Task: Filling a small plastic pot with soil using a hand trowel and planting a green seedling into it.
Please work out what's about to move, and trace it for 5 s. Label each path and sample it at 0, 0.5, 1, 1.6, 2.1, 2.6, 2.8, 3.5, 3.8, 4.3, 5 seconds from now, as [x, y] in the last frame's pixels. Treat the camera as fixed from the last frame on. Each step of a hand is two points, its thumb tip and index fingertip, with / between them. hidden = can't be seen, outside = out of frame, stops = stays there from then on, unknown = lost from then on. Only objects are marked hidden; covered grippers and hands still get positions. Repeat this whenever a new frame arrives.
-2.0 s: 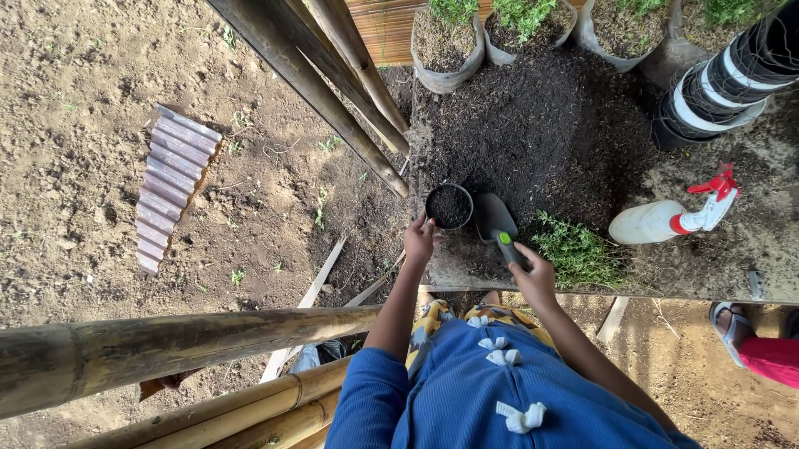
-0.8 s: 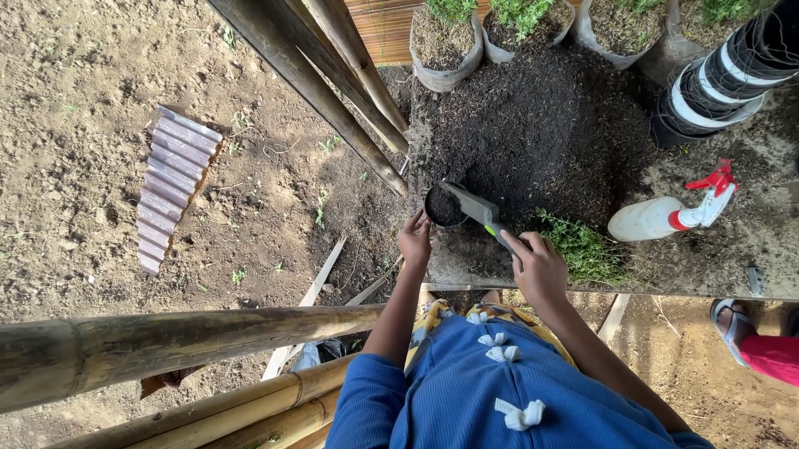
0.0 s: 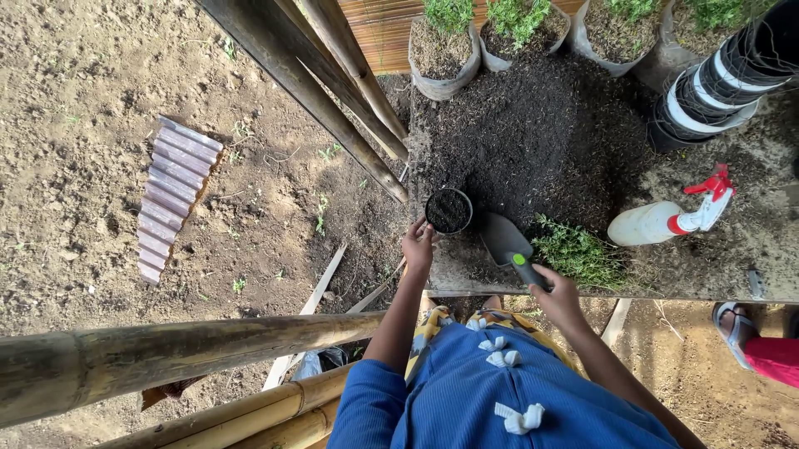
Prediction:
grey hand trowel with green-accented handle: [512, 251] [501, 221] [493, 231] [489, 206] [506, 240] [507, 224] [504, 228] [493, 220] [482, 223] [482, 218] [493, 223]
left hand: [429, 225]/[423, 215] [429, 223]/[423, 217] [431, 223]/[424, 217] [431, 223]/[425, 217] [434, 224]/[427, 217] [428, 232]/[419, 215] [434, 235]/[417, 209] [438, 244]/[415, 214] [431, 238]/[417, 218] [438, 229]/[424, 213] [426, 221]/[420, 203]
right hand: [529, 287]/[531, 265] [508, 259]/[514, 238] [527, 273]/[517, 248] [512, 239]/[509, 217] [519, 279]/[522, 258] [520, 264]/[523, 241] [529, 273]/[527, 245] [540, 255]/[527, 231] [537, 237]/[518, 219] [531, 245]/[516, 225] [533, 261]/[526, 238]

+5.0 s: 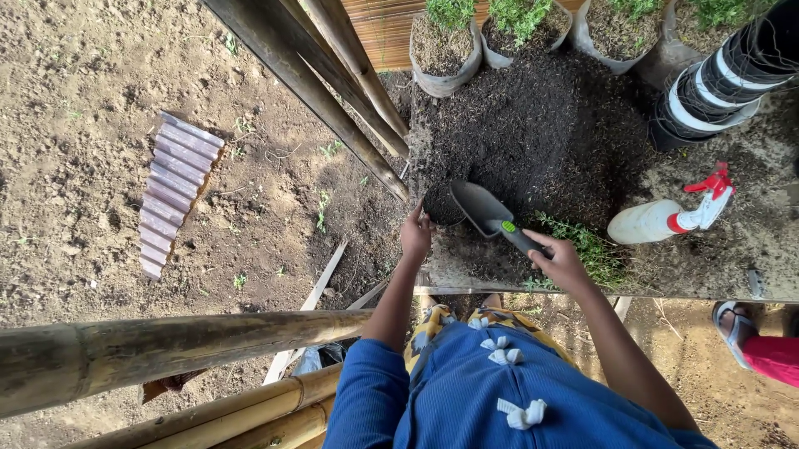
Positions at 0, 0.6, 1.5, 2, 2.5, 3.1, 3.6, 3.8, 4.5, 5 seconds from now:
grey hand trowel with green-accented handle: [496, 220] [483, 217] [478, 220] [509, 251] [504, 234] [511, 218] [492, 221] [515, 211] [481, 218] [477, 214]
left hand: [428, 217]/[422, 200] [427, 228]/[422, 206] [429, 234]/[421, 214] [431, 235]/[423, 215] [432, 235]/[425, 214] [433, 236]/[425, 214] [433, 236]/[425, 214] [433, 236]/[426, 215] [429, 238]/[423, 218] [435, 234]/[428, 213]
right hand: [535, 257]/[528, 235] [521, 253]/[511, 229] [523, 250]/[510, 228] [533, 289]/[529, 265] [514, 275]/[515, 254] [528, 258]/[528, 235] [529, 264]/[516, 238] [541, 258]/[531, 233] [516, 257]/[508, 233] [509, 251]/[500, 228]

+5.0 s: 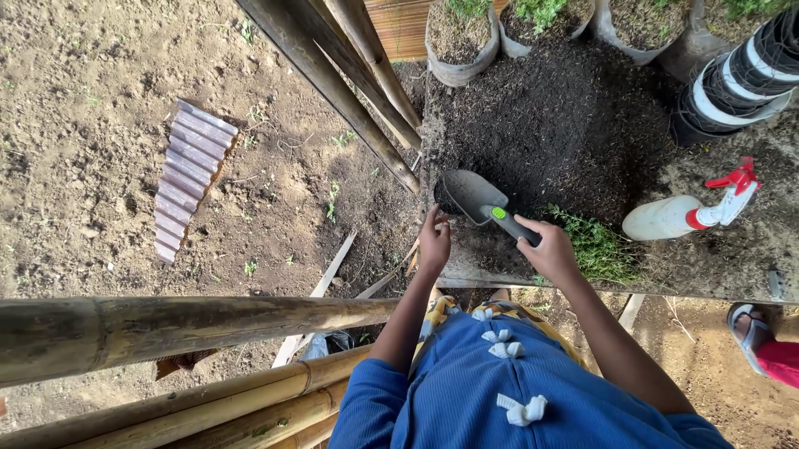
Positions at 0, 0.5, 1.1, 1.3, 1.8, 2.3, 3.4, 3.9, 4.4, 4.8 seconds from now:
grey hand trowel with green-accented handle: [488, 206] [503, 213] [501, 208] [505, 204] [491, 207] [483, 206] [509, 204] stops
left hand: [445, 225]/[439, 203] [441, 230]/[425, 205] [456, 236]/[443, 196] [455, 235]/[443, 193] [453, 242]/[434, 205] [450, 244]/[429, 208] [466, 226]/[432, 182] [444, 221]/[416, 198] [447, 228]/[425, 204] [448, 240]/[427, 215]
right hand: [520, 243]/[511, 221] [546, 248]/[535, 223] [540, 247]/[531, 223] [539, 247]/[531, 224] [532, 249]/[522, 225] [531, 236]/[518, 215] [522, 250]/[529, 226] [576, 254]/[569, 238] [607, 243]/[606, 231] [614, 232]/[620, 227]

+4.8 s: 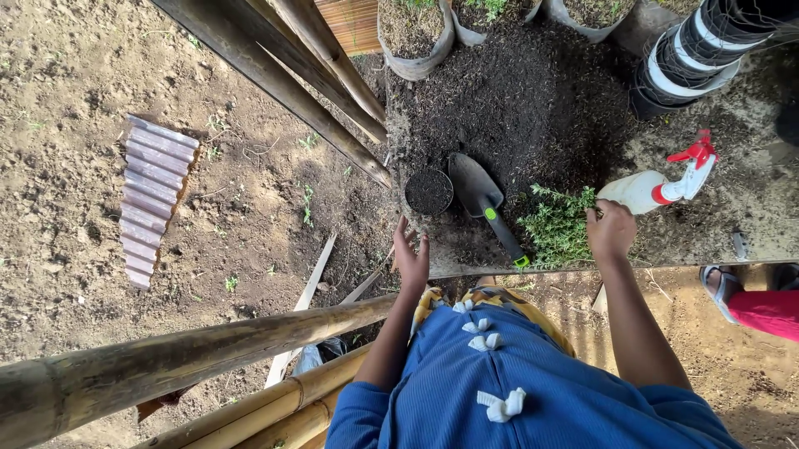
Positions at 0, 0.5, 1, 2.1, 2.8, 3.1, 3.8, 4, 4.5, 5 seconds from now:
small bunch of green seedlings: [572, 203] [558, 211] [597, 177] [601, 178] [551, 214] [530, 212] [504, 195] [501, 195] [505, 192] [506, 189]
left hand: [425, 238]/[401, 216] [430, 243]/[406, 219] [430, 251]/[414, 228] [559, 239]/[547, 223] [528, 222]/[523, 220] [522, 212]/[511, 211] [526, 213]/[503, 233] [524, 212]/[501, 233] [520, 213]/[501, 232] [525, 216]/[508, 229]
right hand: [587, 211]/[593, 205] [579, 221]/[577, 212] [595, 200]/[604, 200] [575, 197]/[579, 207] [568, 216]/[577, 219] [553, 228]/[561, 237] [532, 223]/[535, 220] [539, 223]/[535, 223] [536, 215]/[538, 219] [536, 215]/[541, 219]

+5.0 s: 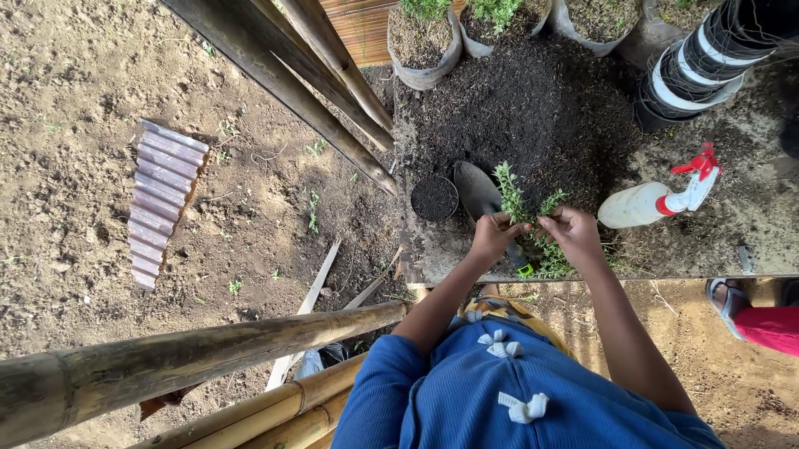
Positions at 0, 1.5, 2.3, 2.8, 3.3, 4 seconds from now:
small bunch of green seedlings: [511, 196] [481, 196] [404, 213] stops
small green seedling sprig: [551, 203] [572, 186] [469, 165] [452, 189] [440, 198] [436, 191]
left hand: [529, 223]/[512, 235] [508, 208]/[483, 227] [426, 225]/[427, 235] stops
right hand: [541, 221]/[545, 226] [542, 205]/[546, 199] [447, 185]/[450, 179] [436, 191]/[443, 196] [435, 203]/[441, 199] [437, 200]/[447, 201]

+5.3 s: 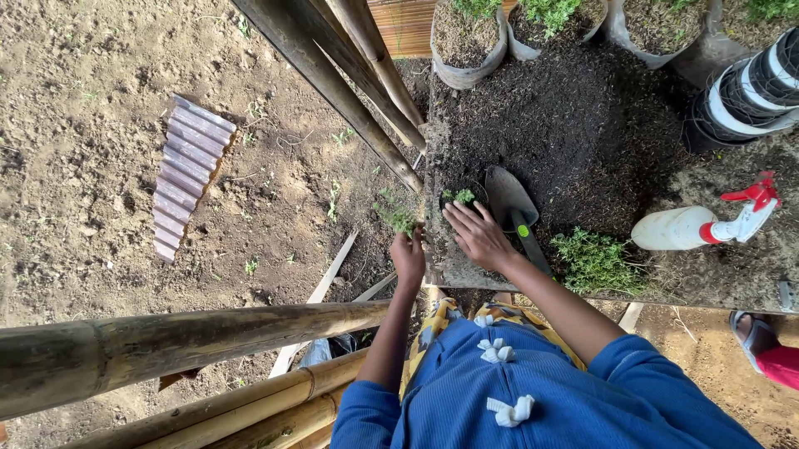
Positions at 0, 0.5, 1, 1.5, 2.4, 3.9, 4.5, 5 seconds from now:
small bunch of green seedlings: [398, 217] [439, 191] [403, 220] [437, 226] [424, 216] [423, 215] [459, 228] [490, 170]
slender green seedling sprig: hidden hidden hidden hidden [477, 176] [461, 179] stops
left hand: [416, 231]/[418, 237] [446, 215]/[438, 224] [421, 242]/[426, 241] [447, 243]/[451, 248] [443, 221]/[445, 220] [438, 229]/[440, 231] [474, 243]/[462, 238] [444, 230]/[439, 216]
right hand: [454, 234]/[442, 212] [475, 235]/[466, 213] [463, 242]/[461, 238] [458, 244]/[459, 238] [473, 197]/[477, 202] [489, 199]/[484, 189] [475, 244]/[474, 236] [476, 190]/[481, 189]

